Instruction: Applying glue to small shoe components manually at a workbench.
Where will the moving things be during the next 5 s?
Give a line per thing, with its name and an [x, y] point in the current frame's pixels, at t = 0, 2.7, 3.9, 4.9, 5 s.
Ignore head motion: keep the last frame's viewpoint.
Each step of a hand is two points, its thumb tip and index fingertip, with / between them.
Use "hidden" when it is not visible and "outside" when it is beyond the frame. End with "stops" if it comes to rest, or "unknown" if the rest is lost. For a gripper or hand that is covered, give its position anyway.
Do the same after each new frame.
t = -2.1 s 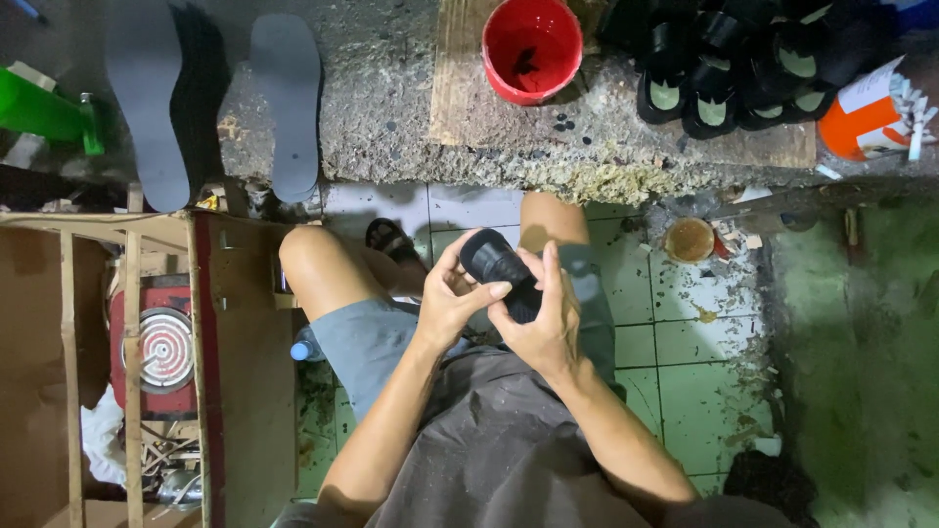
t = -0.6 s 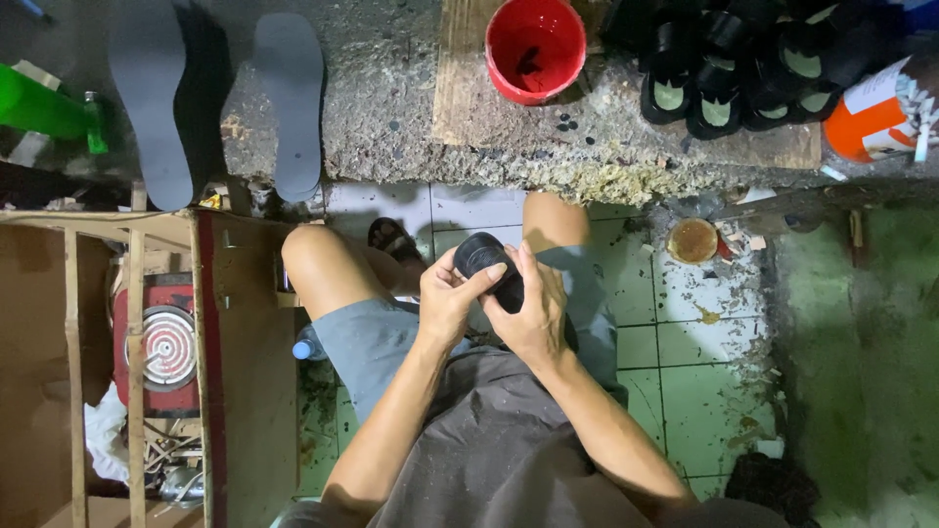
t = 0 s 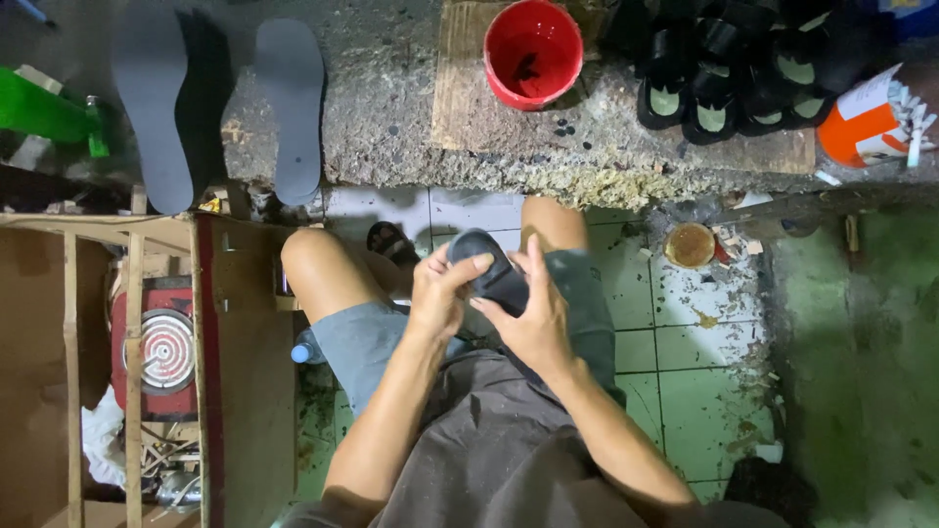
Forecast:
left hand: [488, 257]/[478, 248] [493, 284]/[490, 281] [530, 278]/[505, 236] [454, 267]/[406, 233] [461, 263]/[404, 231]

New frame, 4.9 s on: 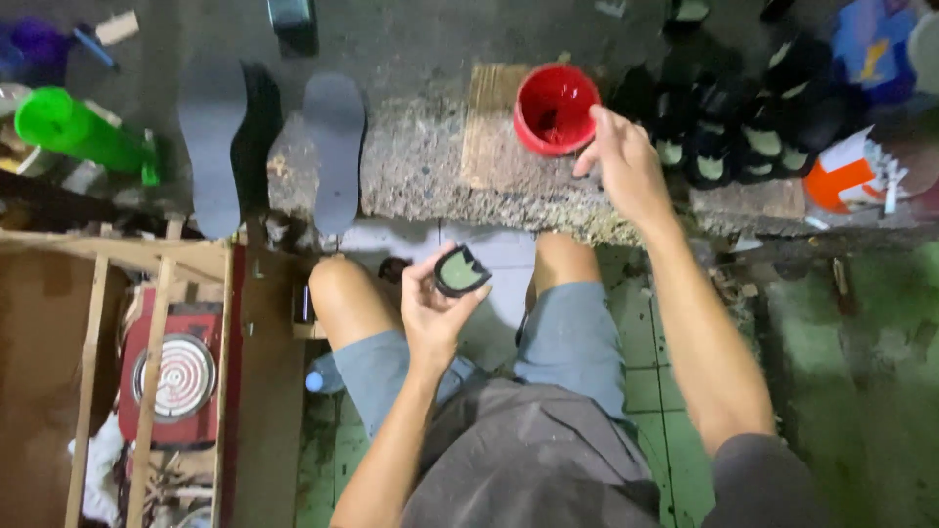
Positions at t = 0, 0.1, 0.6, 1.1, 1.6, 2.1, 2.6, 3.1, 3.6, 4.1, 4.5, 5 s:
black heel block with green inset: [461, 271] [466, 273] [504, 281] [509, 282] [505, 282] [502, 308] [506, 304] [502, 301] [493, 291] [575, 297] [593, 299] [530, 294]
dark grey shoe sole: [336, 151] [336, 151] [336, 151] [336, 151] [336, 151] [336, 151] [336, 151] [336, 151] [336, 151] [335, 141] [386, 294] [551, 321]
left hand: [485, 293]/[441, 261] [494, 289]/[442, 258] [529, 307]/[482, 269] [531, 311]/[489, 271] [525, 312]/[488, 262] [500, 342]/[508, 289] [493, 335]/[513, 290] [477, 270]/[504, 305] [477, 260]/[499, 292] [352, 240]/[341, 194] [394, 291]/[382, 282] [505, 290]/[501, 262]
right hand: [604, 125]/[588, 119] [599, 195]/[570, 165] [499, 320]/[508, 253] [498, 321]/[510, 255] [506, 332]/[491, 273] [535, 354]/[484, 303] [569, 384]/[507, 340] [504, 346]/[479, 283] [533, 339]/[525, 271] [566, 324]/[611, 240] [605, 325]/[634, 255] [521, 312]/[584, 270]

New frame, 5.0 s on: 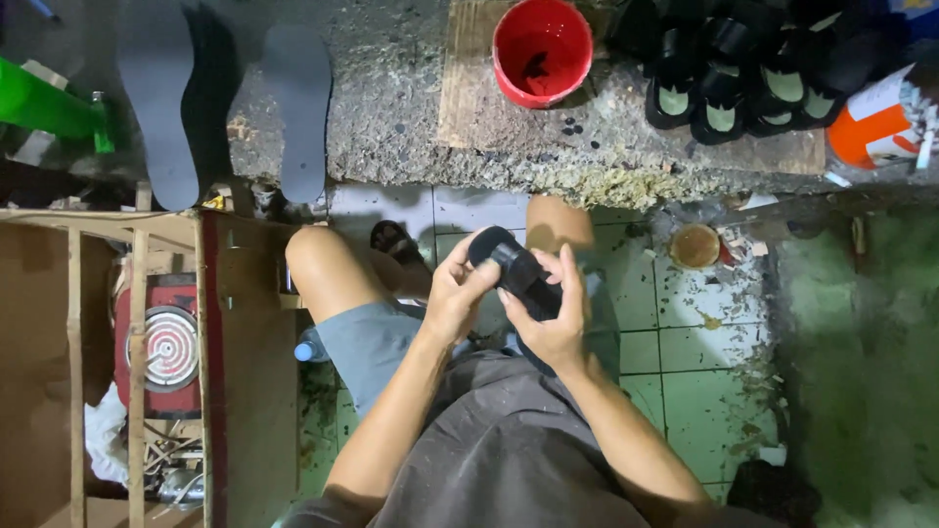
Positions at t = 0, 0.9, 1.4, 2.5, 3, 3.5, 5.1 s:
black heel block with green inset: [514, 267] [491, 259] [484, 260] [469, 253] [450, 236] [477, 250] [649, 206]
dark grey shoe sole: [534, 298] [516, 293] [508, 294] [504, 297] [478, 303] [483, 295] [707, 495]
left hand: [488, 263]/[485, 232] [495, 264]/[485, 234] [501, 268]/[489, 249] [480, 252]/[471, 243] [462, 234]/[454, 227] [498, 256]/[486, 245] [515, 293]/[539, 229]
right hand: [503, 287]/[570, 242] [493, 280]/[532, 241] [492, 282]/[528, 248] [485, 289]/[528, 238] [488, 289]/[509, 241] [475, 275]/[518, 234] [642, 367]/[861, 174]

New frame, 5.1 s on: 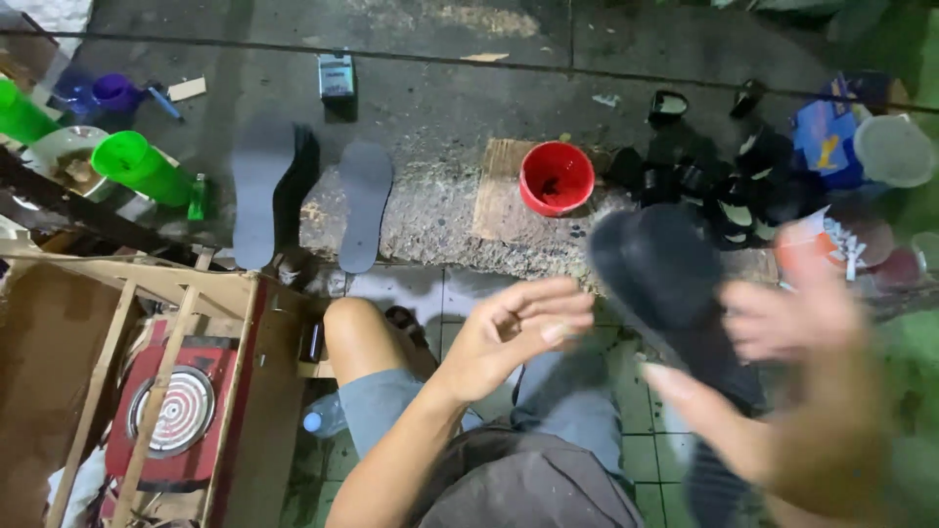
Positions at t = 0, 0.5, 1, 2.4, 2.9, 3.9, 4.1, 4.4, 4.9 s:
black heel block with green inset: [625, 167] [625, 167] [625, 167] [480, 336] [482, 345] [509, 313] [508, 314] [507, 318] [514, 337]
left hand: [555, 331]/[571, 287] [506, 382]/[507, 376] [496, 374]/[501, 373] [501, 341]/[490, 317] [485, 360]/[480, 325] [527, 340]/[485, 313] [527, 342]/[487, 312] [524, 343]/[490, 306] [514, 364]/[510, 310]

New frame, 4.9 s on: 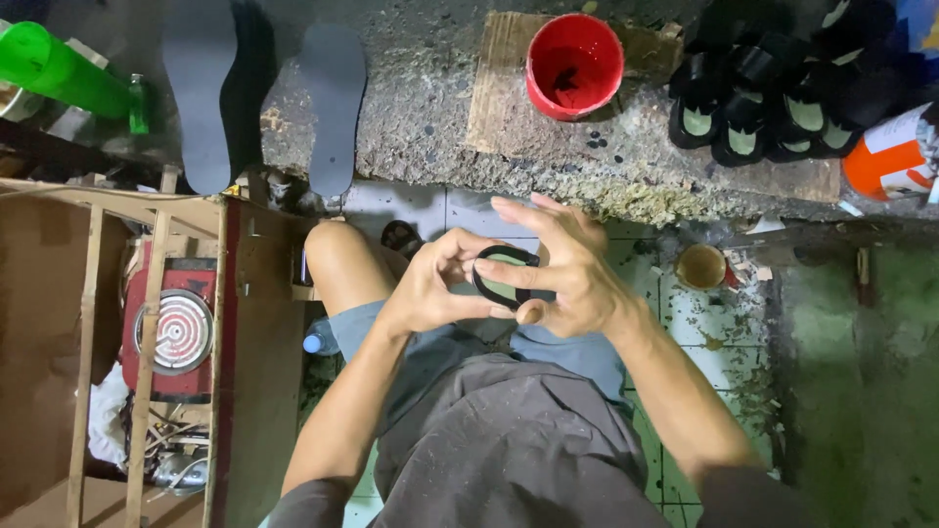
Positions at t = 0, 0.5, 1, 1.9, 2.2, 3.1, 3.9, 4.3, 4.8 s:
black heel block with green inset: [505, 276] [506, 288] [499, 282] [579, 270] [588, 277] [505, 258] [495, 258] stops
dark grey shoe sole: [335, 109] [335, 109] [335, 109] [335, 109] [339, 202] [536, 288] stops
left hand: [501, 312]/[499, 248] [489, 321]/[512, 264] [482, 245]/[513, 275] [359, 208]/[359, 155] [324, 230]/[322, 210] [521, 275]/[501, 230] [513, 265]/[497, 235] [517, 264]/[502, 242] [521, 268]/[505, 245]
right hand: [521, 332]/[478, 276] [579, 369]/[504, 334] [501, 331]/[476, 267] [560, 300]/[613, 207] [597, 300]/[632, 227] [521, 272]/[556, 240] [506, 273]/[540, 236] [508, 275]/[544, 238] [512, 275]/[540, 247]

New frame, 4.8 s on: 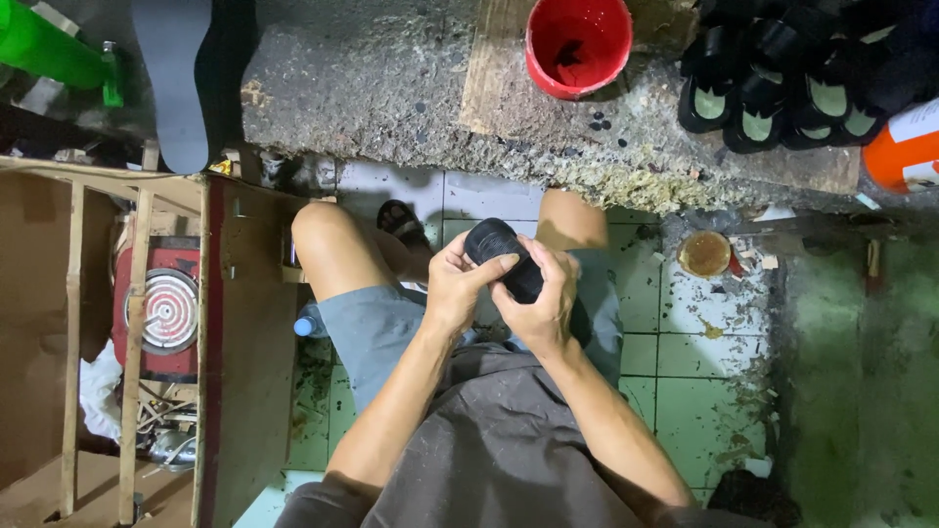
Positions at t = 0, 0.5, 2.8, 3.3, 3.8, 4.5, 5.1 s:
black heel block with green inset: hidden hidden outside outside outside outside [499, 269]
right hand: [505, 269]/[534, 242] [495, 276]/[540, 232] [508, 297]/[529, 256] [543, 300]/[565, 263] [746, 133]/[834, 80] outside [506, 303]/[529, 178]

